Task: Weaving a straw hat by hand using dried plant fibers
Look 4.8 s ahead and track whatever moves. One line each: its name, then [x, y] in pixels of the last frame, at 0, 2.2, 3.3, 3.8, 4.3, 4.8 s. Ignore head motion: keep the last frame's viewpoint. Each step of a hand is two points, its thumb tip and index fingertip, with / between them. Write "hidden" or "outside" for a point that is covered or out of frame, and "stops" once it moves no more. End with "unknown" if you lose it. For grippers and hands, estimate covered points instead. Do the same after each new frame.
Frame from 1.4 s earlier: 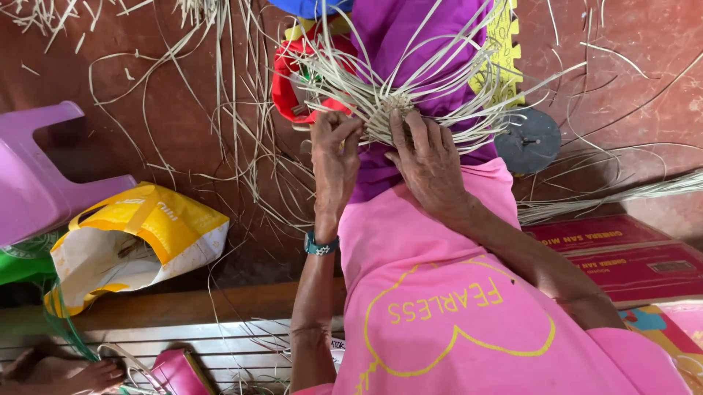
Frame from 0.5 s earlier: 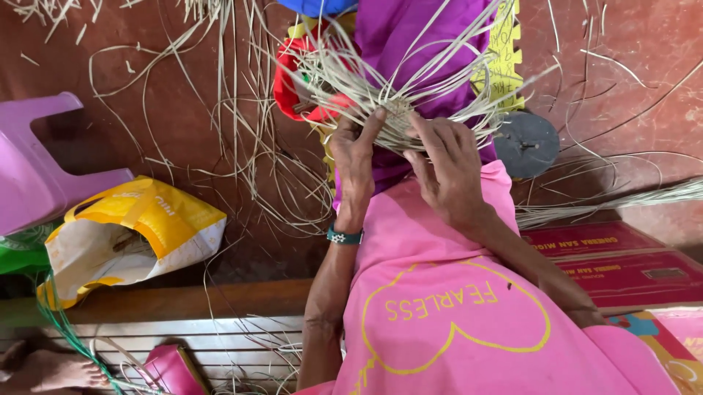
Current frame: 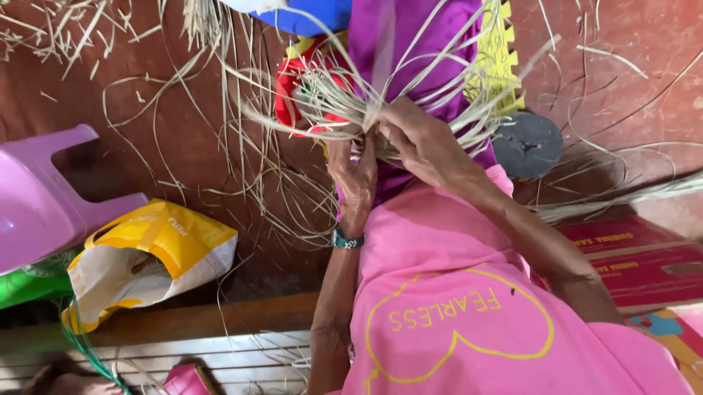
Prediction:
partly woven straw hat: [384, 121] [381, 137] [367, 133] [354, 148] [365, 147] [373, 148]
left hand: [374, 133]/[362, 122] [366, 131]/[353, 122] [355, 134]/[357, 124] [342, 142]/[338, 137] [191, 180]/[186, 181] [273, 179]/[257, 161]
right hand: [385, 130]/[367, 118] [354, 225]/[317, 242] [374, 127]/[365, 124] [360, 140]/[356, 136] [365, 128]/[364, 133] [363, 160]/[351, 141]

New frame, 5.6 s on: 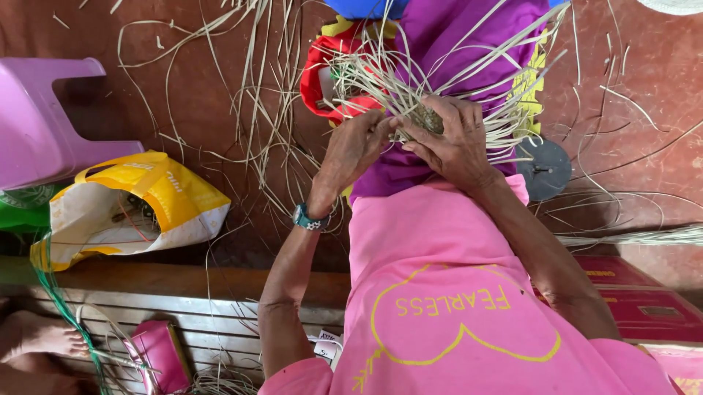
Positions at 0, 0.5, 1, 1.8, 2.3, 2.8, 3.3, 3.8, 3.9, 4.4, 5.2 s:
partly woven straw hat: [422, 120] [422, 117] [409, 128] [400, 139] [404, 139] [400, 142] [408, 144] [392, 147] [391, 146] [394, 149] [399, 145]
left hand: [398, 122]/[387, 138] [396, 121]/[393, 124] [385, 127]/[390, 125] [391, 144]/[391, 143] [383, 141]/[382, 144] [390, 145]/[390, 144] [382, 145]/[382, 148] [383, 146]/[382, 143] [383, 149]/[382, 148] [381, 145]/[386, 140] [383, 145]/[391, 140]
right hand: [404, 145]/[398, 119] [452, 118]/[451, 99] [422, 140]/[413, 113] [402, 136]/[384, 143] [436, 134]/[441, 114] [411, 142]/[406, 139] [508, 118]/[491, 106] [380, 140]/[380, 137] [386, 137]/[379, 131] [382, 139]/[379, 132] [392, 133]/[390, 128]

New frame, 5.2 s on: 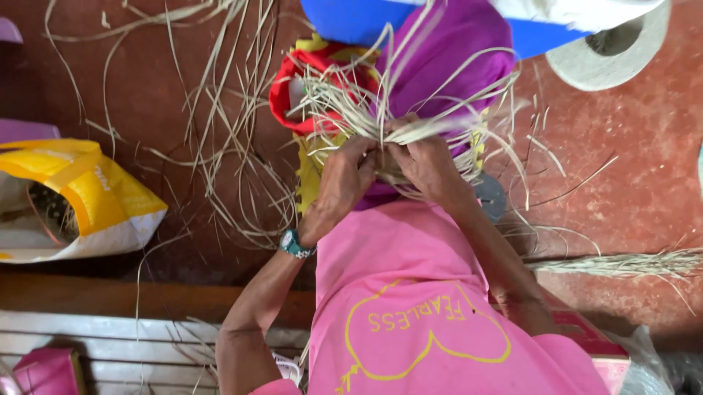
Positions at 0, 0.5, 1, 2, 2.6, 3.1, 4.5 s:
left hand: [375, 154]/[383, 150] [378, 152]/[383, 156] [372, 147]/[384, 144] [377, 158]/[396, 144] [382, 148]/[388, 148] [386, 140]/[389, 147] [379, 155]/[389, 146]
right hand: [385, 143]/[384, 139] [400, 154]/[390, 150] [389, 160]/[385, 154] [398, 144]/[395, 128] [399, 180]/[400, 176] [410, 160]/[400, 155] [392, 136]/[396, 137]

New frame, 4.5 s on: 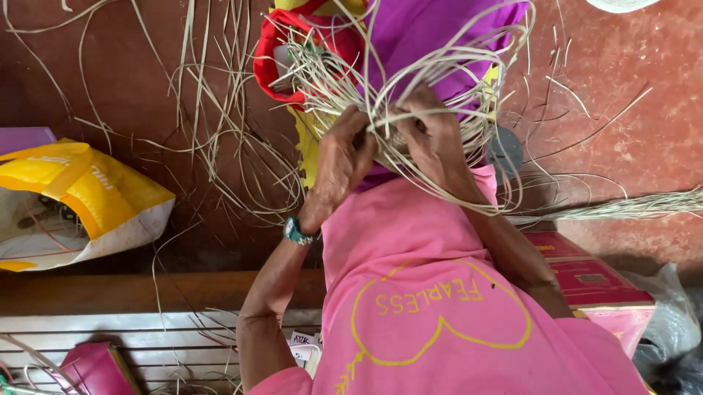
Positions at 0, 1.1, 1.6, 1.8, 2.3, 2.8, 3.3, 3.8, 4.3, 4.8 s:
partly woven straw hat: [389, 134] [411, 105] [415, 102] [432, 98] [440, 98] [444, 40] [446, 13] [452, 3] outside [453, 29]
left hand: [373, 136]/[384, 125] [408, 102]/[408, 105] [413, 93]/[403, 115] [422, 91]/[419, 104] [441, 86]/[428, 97] [441, 34]/[436, 38] outside outside outside [451, 14]/[440, 9]
right hand: [386, 114]/[390, 114] [404, 116]/[412, 116] [597, 129]/[586, 134] [634, 140]/outside [440, 140]/[463, 90] [431, 119]/[449, 85] [456, 35]/[457, 3] [463, 40]/outside outside [507, 93]/[496, 107]

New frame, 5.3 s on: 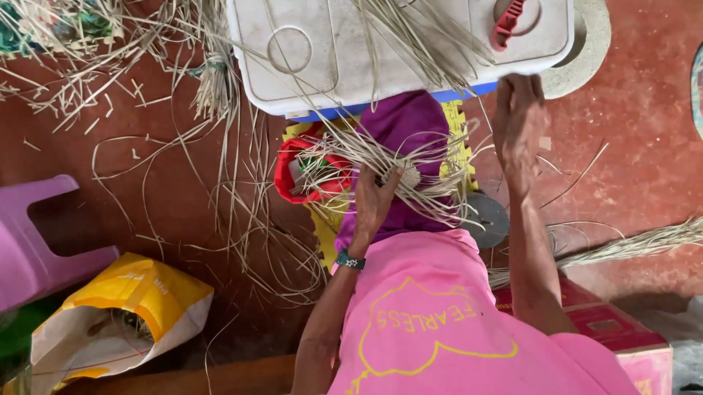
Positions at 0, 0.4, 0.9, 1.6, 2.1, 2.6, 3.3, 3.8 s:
single straw strand: hidden hidden hidden [449, 74] [382, 170] [379, 174] [402, 165] [404, 173]
left hand: [401, 171]/[388, 166] [399, 172]/[387, 180] [395, 178]/[375, 192] [390, 178]/[370, 183] [370, 187]/[373, 186] [360, 186]/[363, 179] [400, 183]/[399, 170] [410, 188]/[407, 174]
right hand: [501, 85]/[498, 87] [373, 114]/[366, 82] [423, 81]/[414, 72] [460, 99]/[455, 101] [410, 168]/[404, 166] [399, 169]/[401, 169] [410, 182]/[404, 184] [411, 187]/[416, 181]

